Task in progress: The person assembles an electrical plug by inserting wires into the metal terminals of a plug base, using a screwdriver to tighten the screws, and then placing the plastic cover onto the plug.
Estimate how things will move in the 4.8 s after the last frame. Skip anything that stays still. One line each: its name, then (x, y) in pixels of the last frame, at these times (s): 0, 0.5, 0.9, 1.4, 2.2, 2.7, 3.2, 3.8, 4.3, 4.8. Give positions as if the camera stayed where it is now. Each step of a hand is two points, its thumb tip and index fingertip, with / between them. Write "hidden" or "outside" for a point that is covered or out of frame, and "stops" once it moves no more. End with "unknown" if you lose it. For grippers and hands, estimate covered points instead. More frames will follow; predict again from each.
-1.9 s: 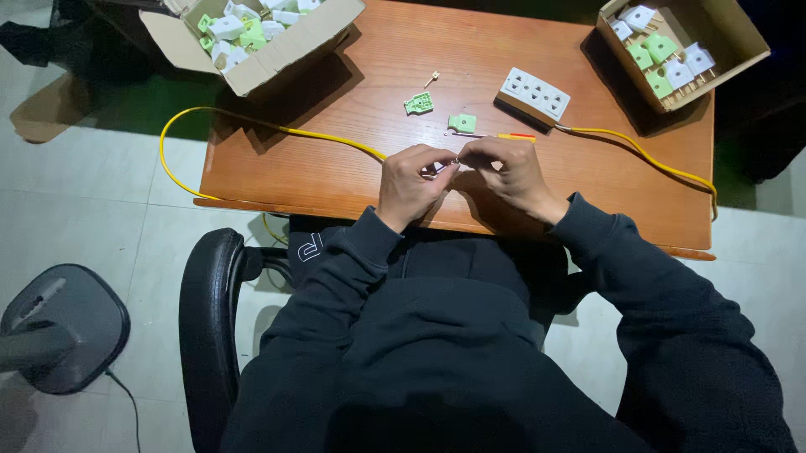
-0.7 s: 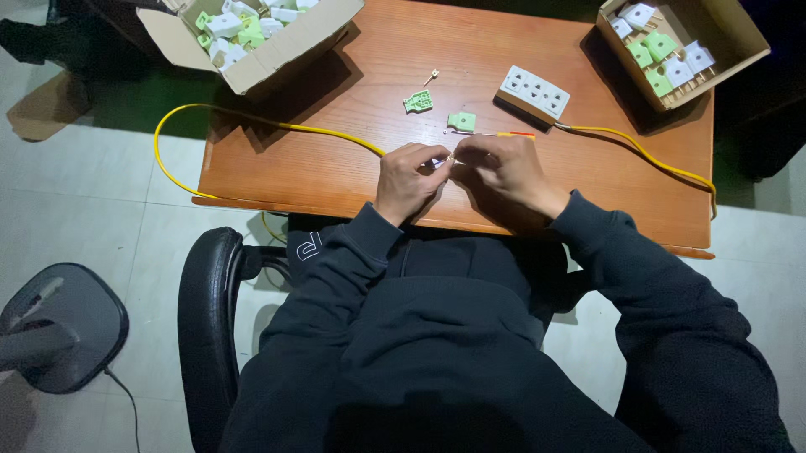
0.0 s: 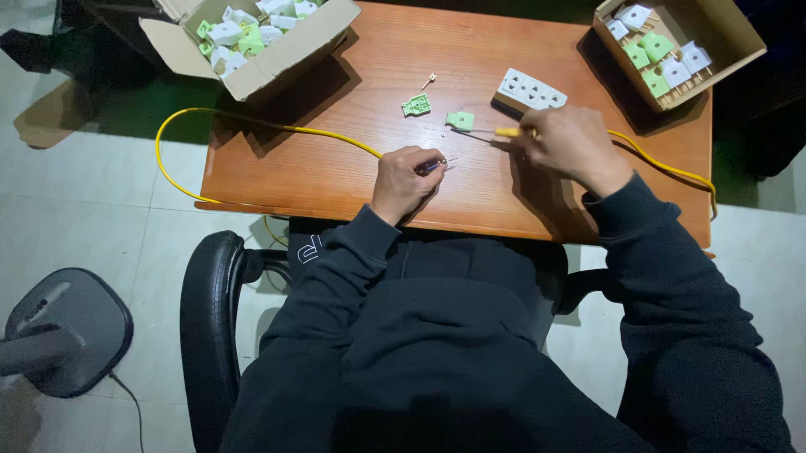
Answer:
yellow-handled screwdriver: (499, 131) (478, 146) (474, 150) (463, 146) (452, 145) (451, 143) (454, 131) (453, 125) (450, 123) (454, 116)
brass plug pin: (451, 160) (449, 166) (449, 165) (449, 164) (447, 166) (447, 165) (448, 153) (449, 145) stops
left hand: (444, 164)/(441, 165) (445, 170)/(443, 169) (443, 172)/(439, 171) (444, 171)/(439, 169) (442, 173)/(437, 168) (438, 173)/(436, 170) (444, 161)/(438, 159) (442, 150)/(442, 147) (447, 146)/(444, 144) (443, 145)/(430, 155)
right hand: (528, 142)/(530, 139) (492, 135)/(488, 139) (482, 142)/(481, 144) (466, 136)/(470, 140) (445, 145)/(461, 129) (444, 140)/(452, 123) (449, 132)/(452, 111) (448, 105)/(476, 93) (449, 104)/(465, 97) (440, 95)/(479, 82)

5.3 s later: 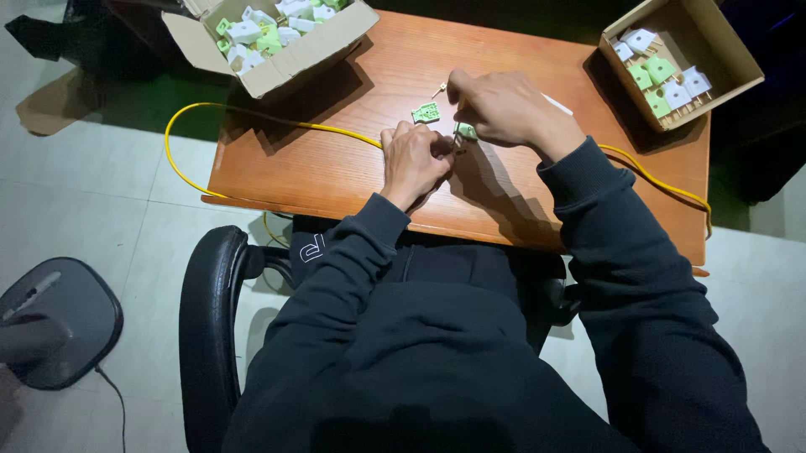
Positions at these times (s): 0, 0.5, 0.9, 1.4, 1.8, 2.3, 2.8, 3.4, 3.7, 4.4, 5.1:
yellow-handled screwdriver: (458, 125) (457, 130) (459, 134) (461, 136) (458, 134) (466, 134) (481, 136) (515, 156) (510, 151) hidden hidden
brass plug pin: (456, 148) (457, 150) (456, 152) (455, 152) (455, 151) (453, 153) (450, 165) (446, 181) (445, 163) (423, 145) (430, 149)
brass plug pin: (440, 91) (440, 91) (440, 91) (440, 91) (440, 91) (440, 91) (440, 91) (440, 91) (440, 91) (439, 91) (456, 100)
left hand: (453, 153)/(441, 151) (464, 151)/(452, 152) (463, 154)/(453, 156) (456, 151)/(449, 159) (461, 148)/(445, 162) (457, 153)/(448, 155) (465, 155)/(447, 144) (432, 188)/(429, 181) (435, 177)/(431, 176) (425, 166)/(418, 162) (415, 163)/(419, 163)
right hand: (467, 125)/(459, 96) (468, 130)/(462, 120) (468, 131)/(471, 125) (450, 127)/(485, 117) (467, 122)/(467, 119) (463, 128)/(489, 123) (476, 137)/(505, 129) (523, 165)/(538, 154) (512, 161)/(529, 150) (460, 100)/(443, 84) (468, 105)/(458, 102)

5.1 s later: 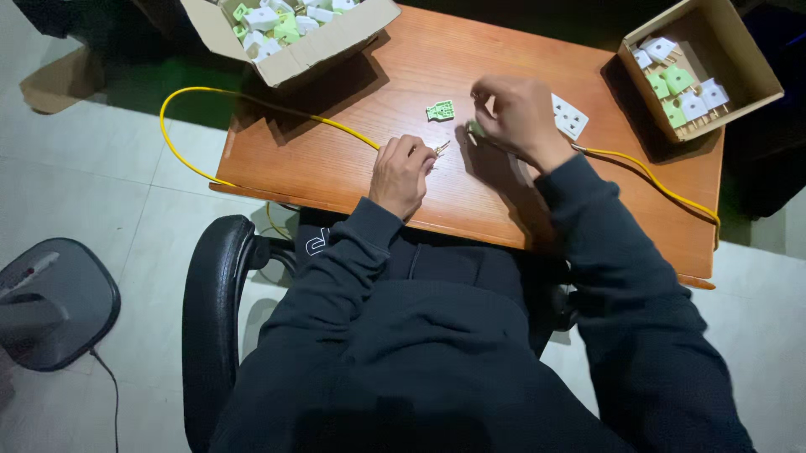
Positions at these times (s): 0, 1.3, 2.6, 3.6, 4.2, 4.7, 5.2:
brass plug pin: (443, 147) (462, 151) stops
brass plug pin: (475, 98) (470, 170) (467, 166) stops
left hand: (428, 160)/(431, 160) (456, 165)/(453, 165) stops
right hand: (484, 105)/(474, 101) (477, 169)/(471, 171) (475, 169)/(476, 163) (469, 162)/(467, 161) (470, 160)/(469, 153) (476, 161)/(475, 161) (477, 160)/(476, 163)

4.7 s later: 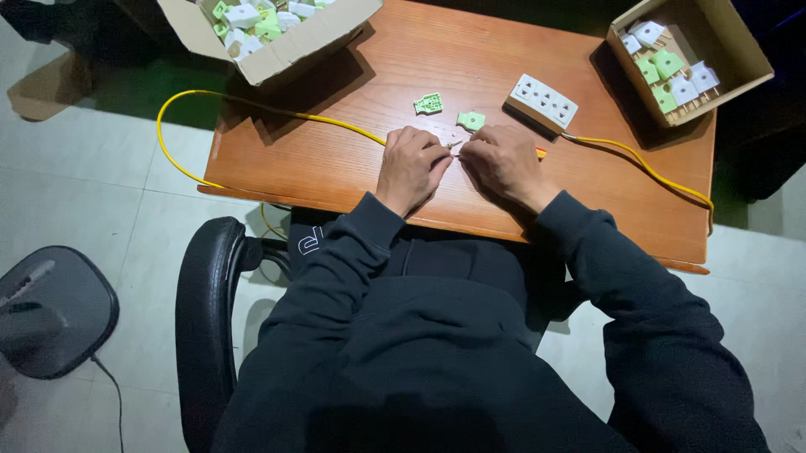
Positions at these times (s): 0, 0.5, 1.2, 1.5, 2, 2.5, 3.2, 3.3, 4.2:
yellow-handled screwdriver: (536, 152) (536, 152) (536, 152) (536, 152) (536, 152) (514, 144) (474, 135) (469, 138) (469, 140)
right hand: (465, 153)/(465, 153) (466, 152)/(466, 155) (458, 155)/(455, 152) (459, 157)/(457, 152) (458, 154)/(460, 153) (532, 155)/(531, 147) (487, 123)/(486, 128) (481, 129)/(481, 131) (461, 143)/(486, 133)

